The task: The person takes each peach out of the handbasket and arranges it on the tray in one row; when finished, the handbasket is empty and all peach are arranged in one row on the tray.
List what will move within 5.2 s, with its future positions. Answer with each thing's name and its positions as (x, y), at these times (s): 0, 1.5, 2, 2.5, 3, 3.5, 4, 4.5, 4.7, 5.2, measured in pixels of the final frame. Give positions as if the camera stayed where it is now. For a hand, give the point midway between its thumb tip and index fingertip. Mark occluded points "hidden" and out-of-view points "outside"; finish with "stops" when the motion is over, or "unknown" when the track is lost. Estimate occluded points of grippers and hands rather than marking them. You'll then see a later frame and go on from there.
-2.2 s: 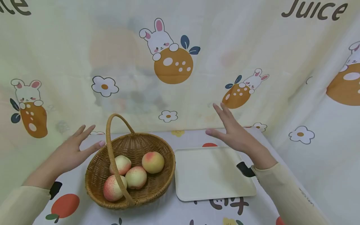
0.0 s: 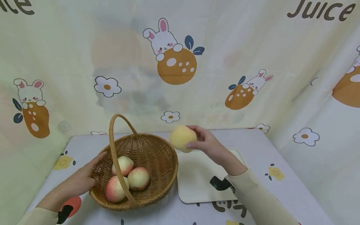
yellowish peach with a red spot: (183, 138) (189, 166) stops
red-blushed peach: (138, 178) (138, 178) (138, 178) (138, 179) (138, 180) (146, 168) (185, 144) (211, 160) (209, 164) (211, 167)
right hand: (190, 136) (187, 140) (153, 146) (145, 166) (146, 177) (153, 167) (190, 145) (213, 158) (211, 163) (216, 166)

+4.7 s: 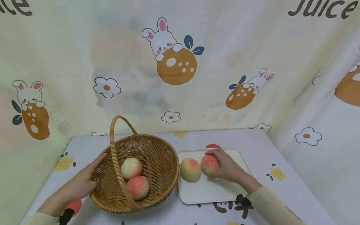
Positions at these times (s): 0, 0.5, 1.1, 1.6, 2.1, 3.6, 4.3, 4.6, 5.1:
pink and cream peach: (137, 187) (137, 187) (137, 187) (137, 187) (138, 187) (150, 170) (218, 145) (225, 159) (226, 166)
right hand: (212, 163) (217, 166) (196, 150) (154, 160) (145, 185) (159, 169) (223, 145) (230, 157) (230, 165)

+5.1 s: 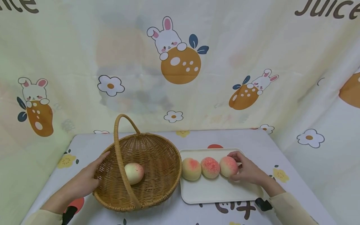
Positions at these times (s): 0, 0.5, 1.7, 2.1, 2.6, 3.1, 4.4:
pale peach with a pink tip: (133, 173) (133, 173) (133, 173) (132, 174) (130, 180) (139, 159) (248, 161)
right hand: (232, 165) (231, 162) (142, 147) (140, 168) (138, 176) (146, 159) (249, 161)

